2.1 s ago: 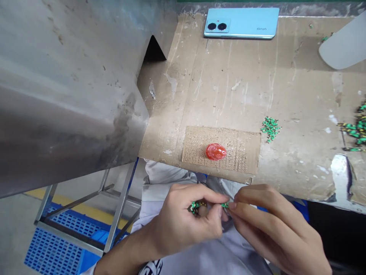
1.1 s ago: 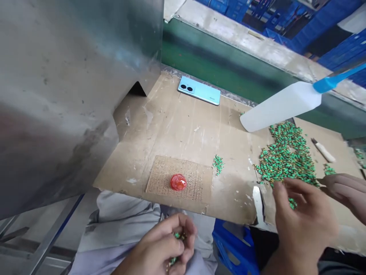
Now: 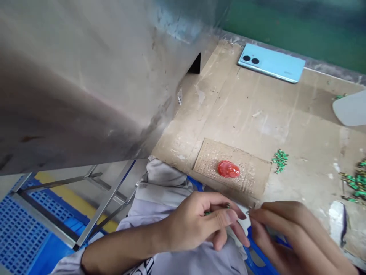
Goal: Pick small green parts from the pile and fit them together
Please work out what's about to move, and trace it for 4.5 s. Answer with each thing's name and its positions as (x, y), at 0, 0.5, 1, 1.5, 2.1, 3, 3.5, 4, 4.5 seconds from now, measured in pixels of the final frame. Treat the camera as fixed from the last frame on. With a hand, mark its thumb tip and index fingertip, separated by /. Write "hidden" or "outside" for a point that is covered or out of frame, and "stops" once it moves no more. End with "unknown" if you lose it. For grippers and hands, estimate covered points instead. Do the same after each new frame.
handful of green and gold parts: (222, 204) (222, 212) hidden hidden hidden hidden (211, 206) (203, 205) (201, 208)
small green part assembly: (249, 212) (236, 212) (239, 171) (238, 171) (261, 168) (273, 188) (282, 203) (244, 214) (234, 214)
left hand: (243, 212)/(241, 222) (231, 211)/(237, 220) (226, 199)/(235, 186) (225, 200)/(234, 183) (227, 197)/(237, 185) (225, 197)/(237, 186) (249, 214)/(244, 221) (253, 225)/(244, 218) (246, 221)/(237, 217)
right hand: (257, 222)/(252, 217) (244, 215)/(239, 219) (245, 175)/(242, 175) (245, 175)/(241, 175) (264, 172)/(261, 175) (261, 174)/(259, 179) (278, 207)/(281, 212) (246, 219)/(246, 222) (241, 218)/(237, 225)

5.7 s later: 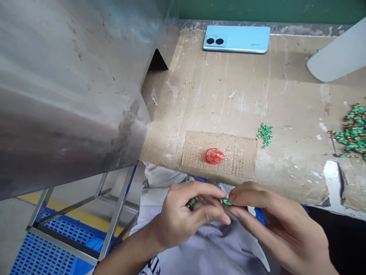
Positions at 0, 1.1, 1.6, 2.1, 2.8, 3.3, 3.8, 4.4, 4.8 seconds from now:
handful of green and gold parts: (193, 202) (204, 200) hidden hidden (198, 199) (195, 199) (194, 200) hidden hidden
small green part assembly: (226, 202) (240, 196) (234, 200) (229, 196) (228, 197) (229, 196) (231, 200) (236, 212) (234, 212)
left hand: (233, 211)/(227, 202) (229, 200)/(244, 198) (222, 198)/(235, 200) (219, 194)/(229, 199) (219, 196)/(230, 201) (227, 199)/(230, 195) (233, 205)/(228, 204) (242, 219)/(231, 214) (231, 206)/(229, 214)
right hand: (232, 212)/(231, 214) (252, 202)/(244, 207) (245, 202)/(237, 209) (239, 200)/(233, 205) (238, 202)/(231, 206) (232, 195)/(231, 199) (234, 198)/(232, 204) (235, 213)/(235, 216) (230, 212)/(232, 218)

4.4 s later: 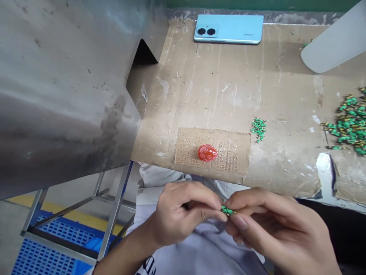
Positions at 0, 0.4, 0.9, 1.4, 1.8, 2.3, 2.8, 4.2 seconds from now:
handful of green and gold parts: hidden hidden hidden (216, 211) (206, 204) (195, 196) hidden hidden
small green pin: hidden hidden hidden hidden (282, 142) (228, 186) hidden hidden
left hand: (233, 218)/(222, 213) (221, 205)/(220, 214) (222, 183)/(224, 190) (225, 189)/(222, 193) (232, 192)/(233, 202) (224, 186)/(234, 203) (210, 186)/(217, 188) (201, 177)/(212, 167)
right hand: (226, 212)/(226, 215) (222, 211)/(223, 218) (348, 145)/(358, 143) (260, 143)/(253, 144) (288, 141)/(287, 137) (234, 192)/(227, 195) (223, 188)/(213, 189) (251, 162)/(250, 167)

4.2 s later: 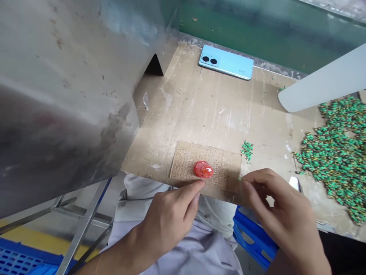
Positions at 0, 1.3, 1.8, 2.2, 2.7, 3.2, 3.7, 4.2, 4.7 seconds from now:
handful of green and gold parts: hidden hidden (195, 207) (197, 213) (200, 207) (202, 207) (186, 218) hidden hidden
small green pin: hidden (229, 183) (239, 191) (243, 200) (230, 185) (231, 186) (247, 216) (214, 237) (216, 239)
left hand: (196, 193)/(207, 183) (194, 194)/(207, 184) (207, 219)/(208, 205) (215, 220)/(212, 213) (212, 210)/(212, 196) (213, 210)/(211, 193) (223, 235)/(212, 222) (235, 261)/(218, 241) (234, 257)/(214, 244)
right hand: (243, 182)/(242, 187) (233, 186)/(231, 190) (242, 196)/(241, 199) (243, 206)/(245, 210) (232, 189)/(232, 192) (235, 190)/(235, 195) (242, 218)/(246, 223) (221, 237)/(220, 246) (222, 234)/(220, 247)

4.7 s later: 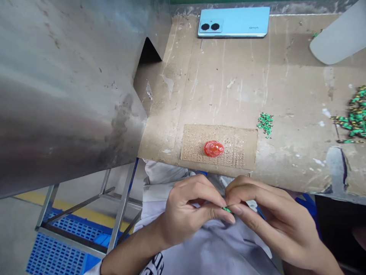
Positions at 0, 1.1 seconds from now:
right hand: (234, 205)/(232, 215) (226, 205)/(229, 219)

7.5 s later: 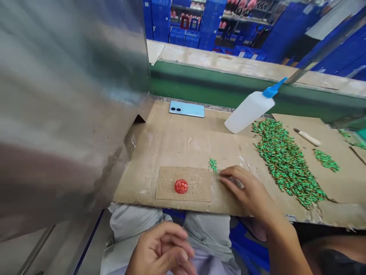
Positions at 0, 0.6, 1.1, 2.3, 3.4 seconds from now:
handful of green and gold parts: hidden (200, 221) (197, 213) hidden hidden
small green pin: hidden hidden (210, 204) (188, 186) (206, 196)
left hand: (187, 248)/(187, 242) (201, 219)/(203, 215) (201, 211)/(206, 212) (179, 210)/(185, 207) (184, 217)/(191, 210)
right hand: (219, 177)/(217, 176) (223, 188)/(224, 191) (212, 204)/(210, 208) (191, 187)/(189, 190) (209, 198)/(210, 201)

